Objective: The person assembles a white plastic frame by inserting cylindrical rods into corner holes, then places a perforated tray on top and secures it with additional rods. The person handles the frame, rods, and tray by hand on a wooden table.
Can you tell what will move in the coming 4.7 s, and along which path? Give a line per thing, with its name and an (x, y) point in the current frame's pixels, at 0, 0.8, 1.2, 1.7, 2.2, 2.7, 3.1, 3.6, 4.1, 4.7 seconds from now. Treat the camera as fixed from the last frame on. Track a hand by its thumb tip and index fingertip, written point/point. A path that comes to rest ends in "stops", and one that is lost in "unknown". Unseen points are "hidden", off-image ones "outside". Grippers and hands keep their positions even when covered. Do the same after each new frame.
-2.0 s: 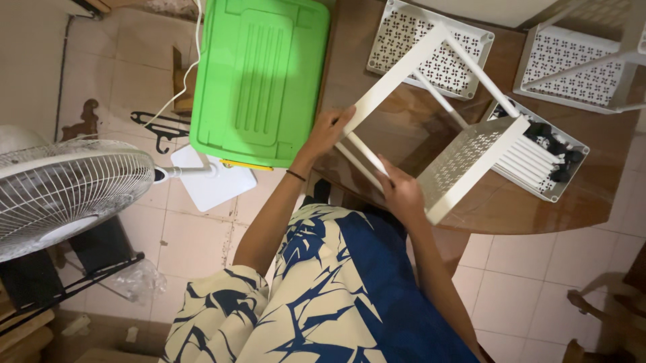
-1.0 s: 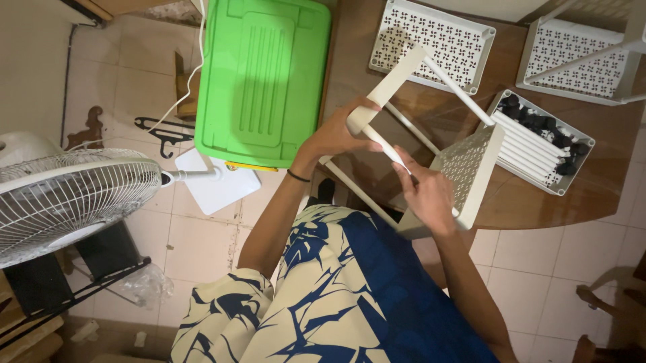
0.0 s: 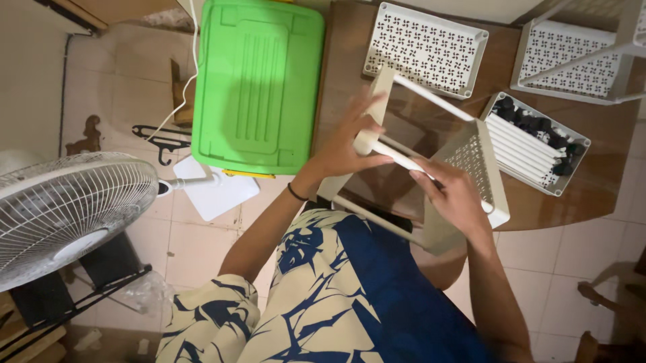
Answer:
white two-tier plastic rack frame: (414, 161) (425, 183) (427, 187) (441, 182) (433, 192) (447, 196) (445, 199) (436, 199) (442, 170) (445, 164)
left hand: (388, 161)/(379, 134) (393, 120)/(409, 139) (399, 122)/(414, 138) (400, 102)/(412, 127) (398, 130)/(411, 145) (423, 173)/(436, 179) (434, 179)/(442, 179) (393, 115)/(402, 122) (374, 164)/(373, 125) (363, 171)/(357, 138)
right hand: (413, 175)/(412, 157) (416, 194)/(416, 178) (422, 195)/(421, 179) (445, 175)/(441, 156) (415, 186)/(411, 167) (430, 213)/(429, 203) (433, 217)/(434, 203) (423, 166)/(427, 151) (423, 123)/(429, 109) (401, 207)/(402, 185)

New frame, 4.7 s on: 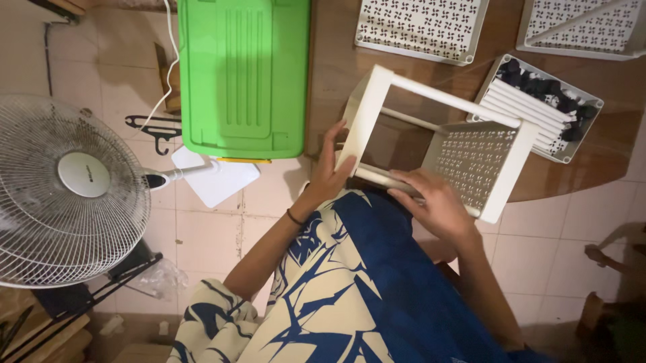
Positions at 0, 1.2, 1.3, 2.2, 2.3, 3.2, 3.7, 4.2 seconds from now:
white two-tier plastic rack frame: (437, 143) (457, 129) (456, 133) (445, 151) (445, 150) (436, 142) (436, 166) (444, 163)
left hand: (353, 156)/(344, 122) (364, 113)/(364, 126) (364, 125)/(367, 125) (375, 181)/(392, 154) (376, 180)/(392, 154) (342, 107)/(360, 127) (338, 146)/(358, 158) (341, 142)/(356, 138)
right hand: (393, 192)/(393, 169) (404, 159)/(402, 143) (403, 167)/(403, 151) (389, 197)/(391, 185) (390, 197)/(392, 185) (384, 184)/(379, 168) (384, 217)/(381, 201) (391, 212)/(391, 197)

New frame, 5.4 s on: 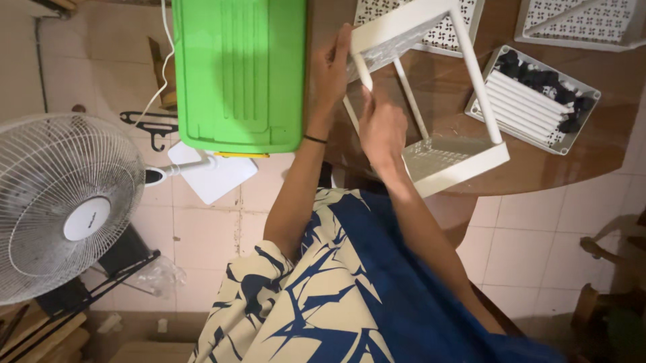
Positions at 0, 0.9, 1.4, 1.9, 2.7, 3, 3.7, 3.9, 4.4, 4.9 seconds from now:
white two-tier plastic rack frame: (424, 98) (426, 105) (379, 64) (398, 55) (399, 59) (403, 57) (404, 81) (403, 80) (402, 81) (403, 86)
left hand: (346, 36)/(355, 31) (326, 71)/(337, 66) (252, 55)/(280, 46) (307, 69)/(317, 83) (307, 85)/(321, 82) (306, 85)/(317, 80) (307, 108)/(306, 86) (291, 54)/(298, 36) (329, 8)/(342, 13) (331, 12)/(343, 22)
right hand: (367, 93)/(370, 97) (379, 102)/(389, 96) (478, 109)/(445, 105) (503, 101)/(480, 84) (473, 129)/(463, 112) (479, 131)/(470, 112) (497, 139)/(472, 121) (517, 98)/(491, 87) (511, 50)/(480, 49) (508, 55)/(481, 59)

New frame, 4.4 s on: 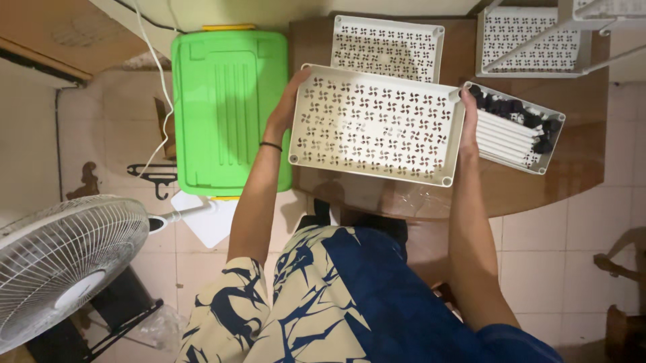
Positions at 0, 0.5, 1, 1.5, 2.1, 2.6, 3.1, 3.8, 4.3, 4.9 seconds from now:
white two-tier plastic rack frame: (376, 125) (378, 130) (377, 129) (379, 124) (379, 125) (371, 118) (377, 115) (366, 102) stops
left hand: (303, 72)/(316, 75) (305, 76)/(317, 82) (306, 75)/(313, 74) (320, 142)/(297, 106) (307, 148)/(317, 130) (294, 144)/(304, 136) (296, 129)/(298, 119) (310, 128)/(314, 126) (512, 177)/(522, 171) (498, 157)/(496, 155)
right hand: (467, 92)/(441, 93) (467, 95)/(445, 100) (468, 100)/(445, 100) (440, 168)/(466, 144) (435, 116)/(469, 92) (454, 134)/(460, 118) (451, 169)/(463, 148) (466, 149)/(463, 142) (538, 165)/(535, 167) (544, 171)/(552, 167)

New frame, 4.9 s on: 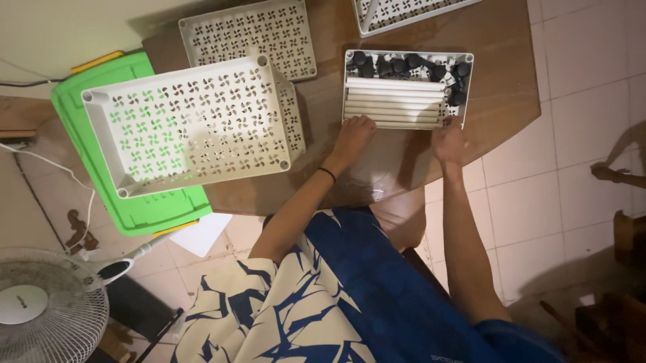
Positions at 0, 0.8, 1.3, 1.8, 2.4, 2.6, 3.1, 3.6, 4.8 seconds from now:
white two-tier plastic rack frame: (192, 126) (192, 126) (192, 126) (192, 126) (198, 123) (204, 118) (199, 120) stops
white cylindrical plastic rod: (394, 124) (392, 127) (352, 134) (322, 182) (275, 223) (261, 222) (212, 204) (253, 181) (272, 174)
left hand: (373, 132)/(373, 129) (367, 140)/(367, 136) (345, 165)/(343, 159) (255, 240)/(240, 240) (258, 189)/(250, 165) (261, 179)/(261, 163) (256, 179)/(253, 164) (252, 182)/(253, 168) (248, 186)/(252, 173)
right hand: (438, 128)/(448, 119) (431, 128)/(441, 124) (355, 139)/(358, 131) (332, 188)/(336, 178) (284, 233)/(290, 226) (265, 232)/(269, 223) (213, 222)/(213, 196) (228, 163)/(254, 181) (238, 156)/(241, 184)

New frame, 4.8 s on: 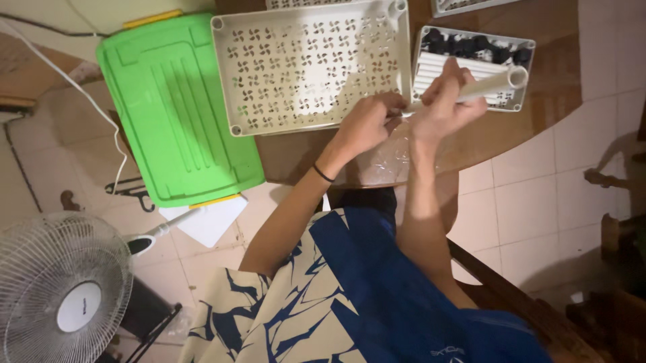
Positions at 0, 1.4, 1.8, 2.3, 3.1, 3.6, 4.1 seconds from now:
right hand: (452, 64)/(439, 98) (478, 65)/(471, 101) (470, 82)/(479, 90) (459, 69)/(468, 96) (449, 80)/(452, 102) (440, 78)/(449, 109) (461, 62)/(452, 101)

